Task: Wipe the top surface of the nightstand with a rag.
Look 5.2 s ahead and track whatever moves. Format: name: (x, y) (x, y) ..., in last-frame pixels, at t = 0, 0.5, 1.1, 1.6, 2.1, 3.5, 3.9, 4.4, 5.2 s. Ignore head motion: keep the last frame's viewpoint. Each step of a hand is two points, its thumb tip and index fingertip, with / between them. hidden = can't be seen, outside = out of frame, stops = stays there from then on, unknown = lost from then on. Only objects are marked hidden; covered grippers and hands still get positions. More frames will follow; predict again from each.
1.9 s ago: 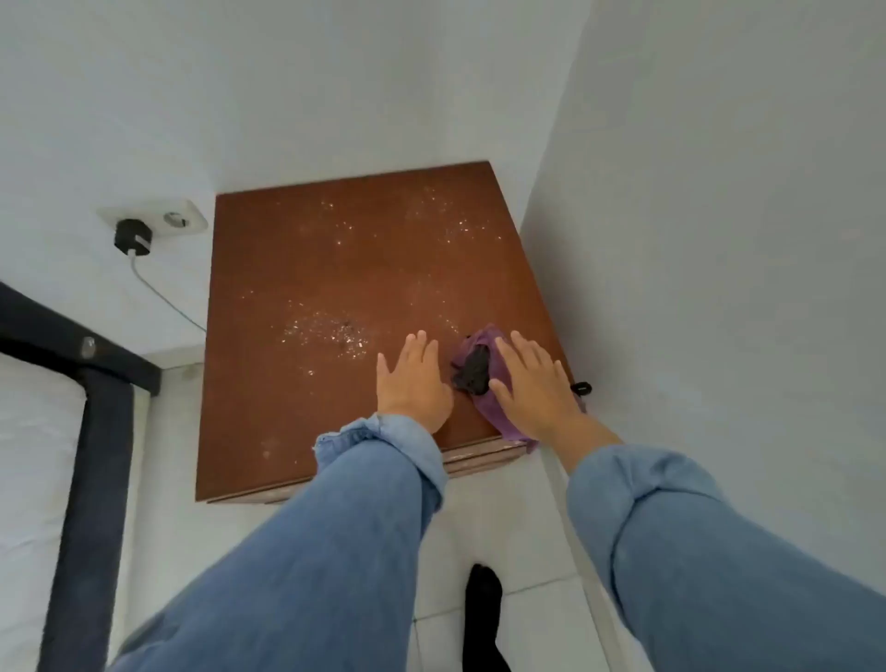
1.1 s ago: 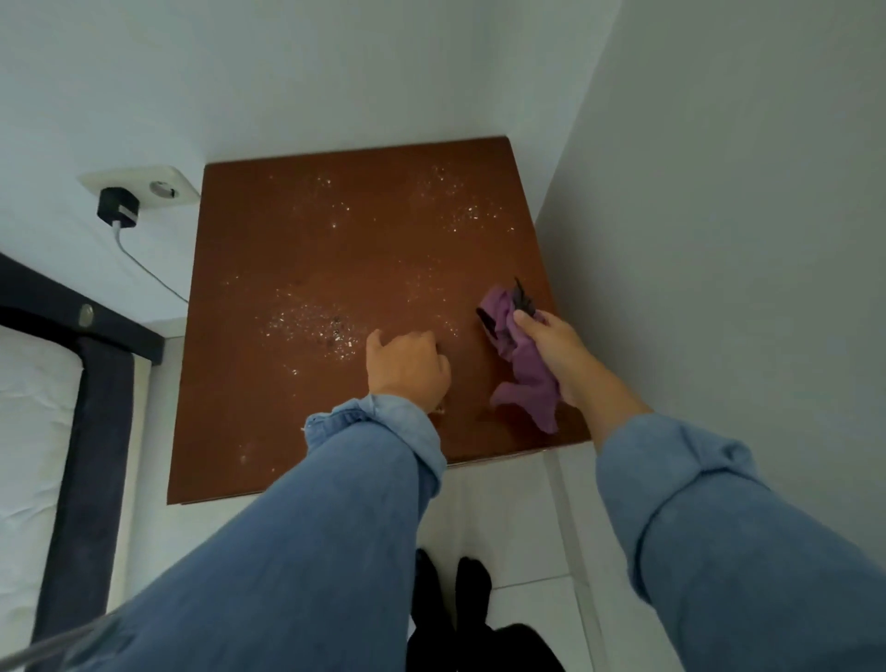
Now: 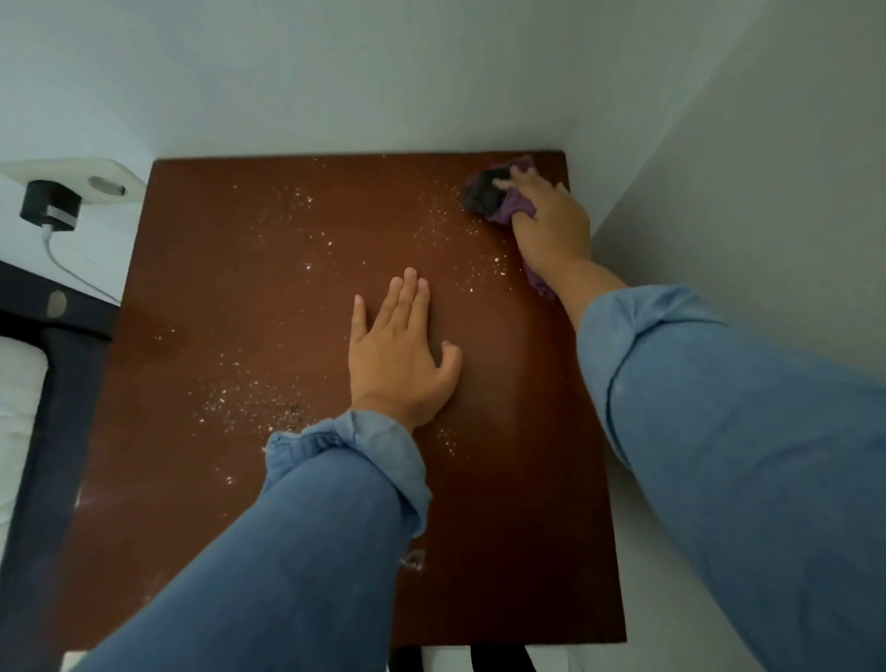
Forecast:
purple and grey rag: (507, 208) (509, 452) (484, 590) (557, 338) (425, 187) (465, 402) (416, 202) (344, 236) (352, 551)
left hand: (449, 336)/(419, 272) (447, 333)/(421, 278) (442, 340)/(421, 282) (389, 386)/(378, 321) (385, 382)/(380, 317) (281, 384)/(269, 320) (281, 382)/(270, 316) (278, 379)/(268, 311) (285, 378)/(270, 318)
right hand: (517, 212)/(499, 179) (524, 466)/(499, 421) (504, 592)/(476, 547) (560, 312)/(549, 299) (432, 196)/(427, 145) (457, 372)/(460, 335) (405, 210)/(437, 158) (366, 235)/(336, 204) (379, 553)/(342, 516)

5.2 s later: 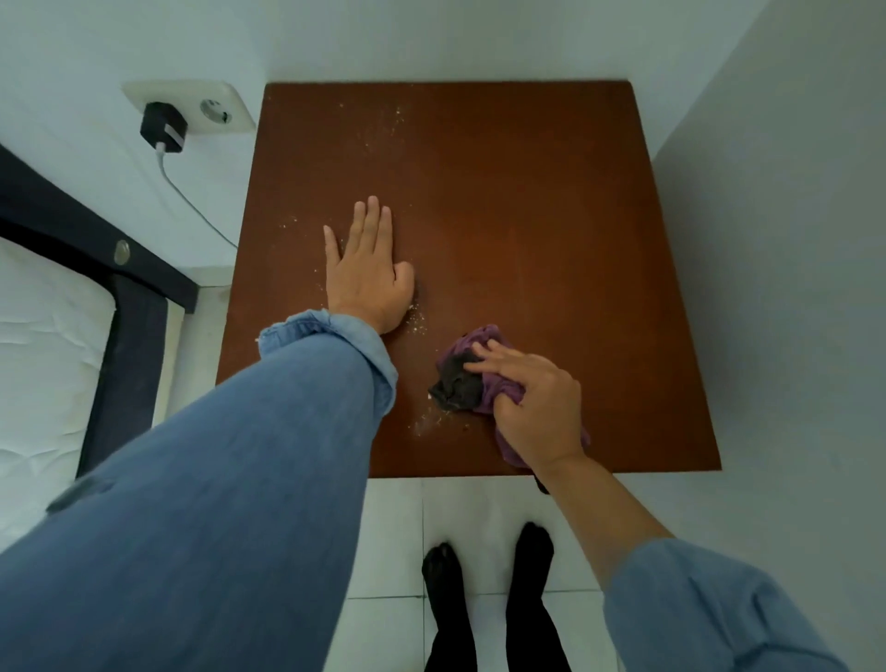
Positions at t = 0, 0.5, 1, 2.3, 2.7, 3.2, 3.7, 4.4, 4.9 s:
purple and grey rag: (482, 382) (501, 201) (429, 94) (403, 355) (432, 386) (381, 141) (297, 118) (305, 234) (324, 330)
left hand: (399, 257)/(383, 206) (319, 274)/(300, 224) (319, 271)/(301, 220) (315, 275)/(295, 219) (306, 275)/(288, 224) (278, 296)/(257, 243) (277, 296)/(254, 239) (276, 302)/(256, 246) (253, 322)/(237, 262)
right hand: (502, 390)/(467, 359) (495, 167)/(482, 165) (414, 122)/(432, 71) (404, 362)/(367, 328) (413, 363)/(373, 340) (385, 111)/(384, 68) (291, 101)/(283, 74) (308, 229)/(278, 207) (324, 337)/(303, 295)

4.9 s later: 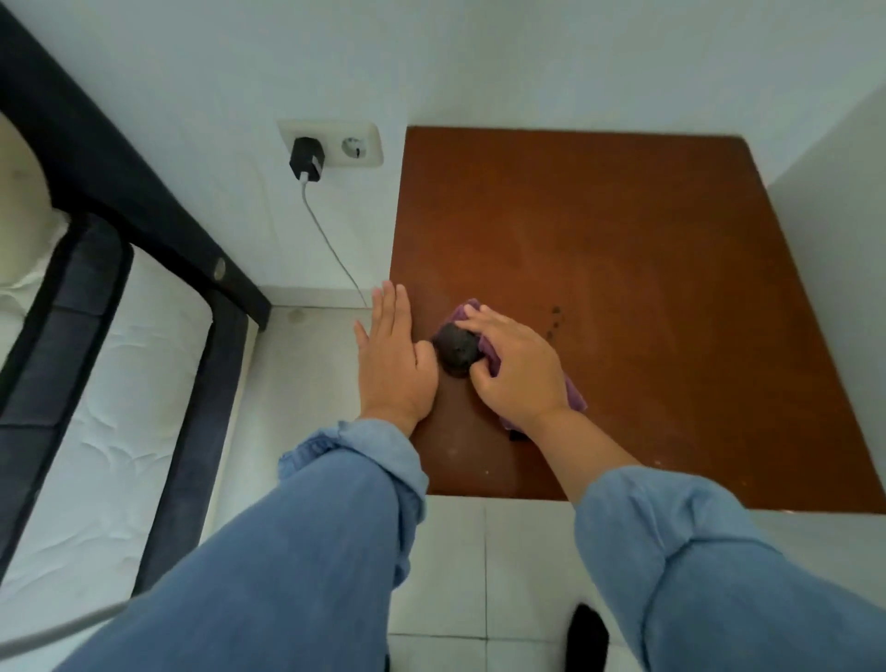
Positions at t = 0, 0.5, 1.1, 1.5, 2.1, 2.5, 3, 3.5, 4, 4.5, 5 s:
purple and grey rag: (478, 355) (472, 379) (470, 329) (432, 283) (412, 511) (619, 535) (792, 456) (594, 428) (393, 479) (556, 608) (788, 597)
left hand: (416, 343)/(396, 286) (447, 495)/(368, 405) (416, 488)/(366, 408) (398, 493)/(368, 416) (367, 493)/(366, 456) (449, 513)/(380, 470) (458, 495)/(372, 468) (443, 503)/(372, 468) (351, 508)/(339, 462) (398, 530)/(386, 479) (432, 523)/(387, 472)
right hand: (479, 361)/(458, 320) (471, 384)/(451, 342) (465, 303)/(459, 262) (420, 259)/(411, 222) (410, 498)/(375, 473) (640, 493)/(616, 461) (825, 448)/(842, 406) (589, 434)/(609, 377) (401, 473)/(381, 427) (571, 559)/(544, 538) (816, 553)/(845, 521)

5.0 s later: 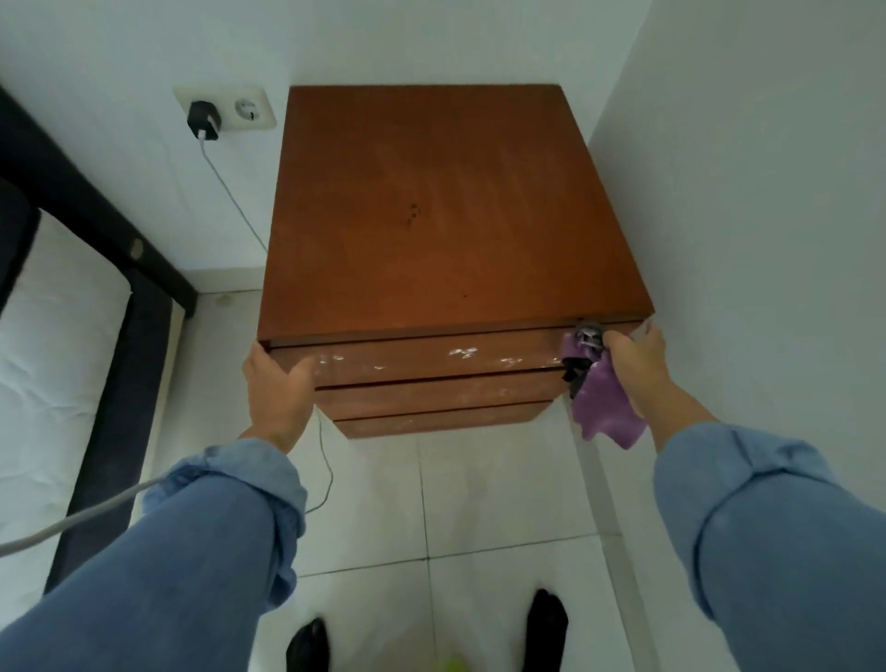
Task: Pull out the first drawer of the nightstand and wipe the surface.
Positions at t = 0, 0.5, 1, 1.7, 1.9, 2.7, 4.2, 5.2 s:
purple and grey rag: (598, 384) (603, 386) (608, 419) (663, 413) (654, 371) (501, 394) (320, 383) (347, 383)
wooden drawer with keyhole lock: (450, 356) (455, 374) (465, 397) (469, 402) (473, 403) (465, 398) (443, 391) (434, 405)
left hand: (320, 358)/(287, 338) (324, 362)/(291, 351) (318, 403)/(267, 383) (460, 422)/(444, 358) (464, 426)/(446, 358) (392, 420)/(376, 355) (246, 383)/(269, 361) (279, 382)/(294, 352)
right hand: (601, 337)/(631, 325) (613, 345)/(625, 328) (621, 375)/(638, 357) (651, 385)/(631, 342) (640, 375)/(663, 322) (517, 435)/(511, 350) (332, 393)/(300, 375) (356, 391)/(320, 385)

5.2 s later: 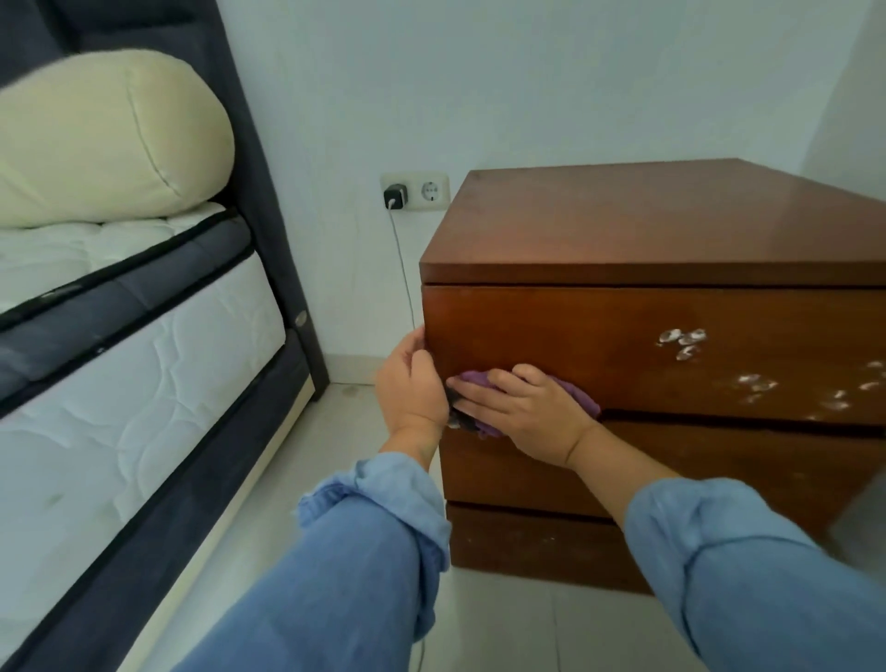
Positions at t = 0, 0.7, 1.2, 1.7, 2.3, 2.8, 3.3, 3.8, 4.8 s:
purple and grey rag: (491, 398) (567, 347) (621, 443) (679, 392) (784, 364) (755, 472) (736, 411) outside outside
wooden drawer with keyhole lock: (664, 353) (685, 361) stops
left hand: (420, 341)/(441, 324) (526, 467)/(512, 399) (549, 470)/(540, 400) (616, 483)/(607, 405) (681, 493)/(655, 410) (687, 509)/(657, 414) (689, 515)/(657, 414) (749, 509)/(721, 415) (766, 512)/(728, 411)
right hand: (501, 414)/(458, 392) (594, 359)/(559, 313) (638, 456)/(601, 412) (706, 387)/(689, 357) (809, 354)/(789, 307) (777, 458)/(746, 419) (763, 409)/(744, 373) outside outside

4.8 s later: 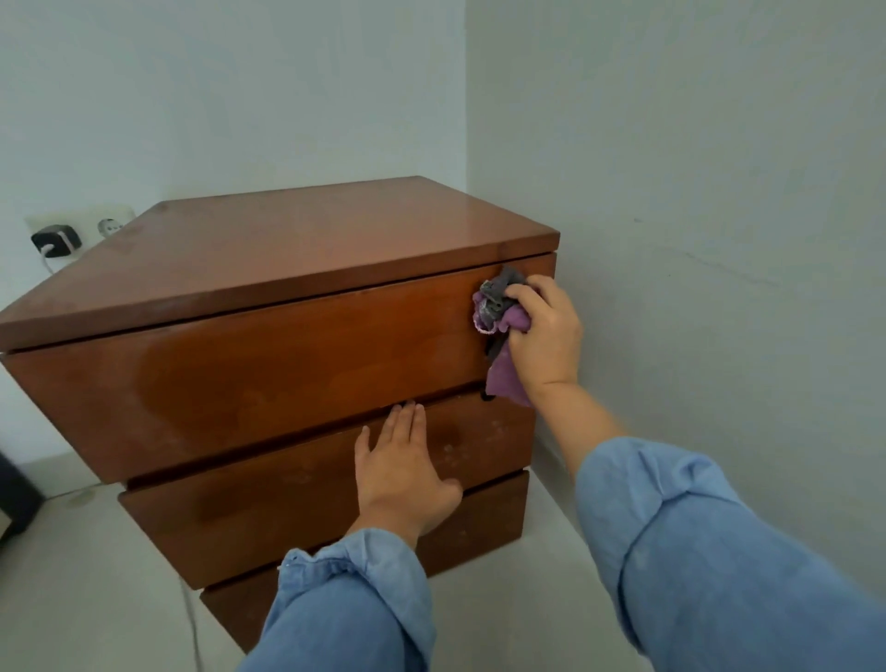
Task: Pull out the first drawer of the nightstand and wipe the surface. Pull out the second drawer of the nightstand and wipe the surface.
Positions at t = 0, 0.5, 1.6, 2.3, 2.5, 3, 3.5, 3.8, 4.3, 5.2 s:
purple and grey rag: (504, 327) (509, 381) (413, 497) (418, 484) (422, 485) (468, 435) (541, 390) (525, 379) (475, 430) (392, 463)
plain wooden drawer: (357, 478) (357, 478) (357, 478) (356, 479) (359, 492) (353, 512) (351, 516) (346, 509) (352, 507) (353, 513)
left hand: (456, 466)/(420, 391) (459, 466)/(419, 392) (331, 505)/(296, 426) (330, 483)/(302, 430) (322, 467)/(300, 458) (353, 479)/(340, 440) (406, 518)/(368, 426) (409, 513)/(368, 423) (355, 510)/(327, 426) (228, 576)/(180, 485)
right hand: (519, 324)/(508, 297) (524, 386)/(511, 358) (410, 482)/(407, 399) (409, 440)/(407, 407) (405, 439)/(410, 416) (453, 404)/(467, 397) (536, 369)/(534, 351) (519, 410)/(546, 361) (472, 440)/(477, 392) (394, 456)/(393, 425)

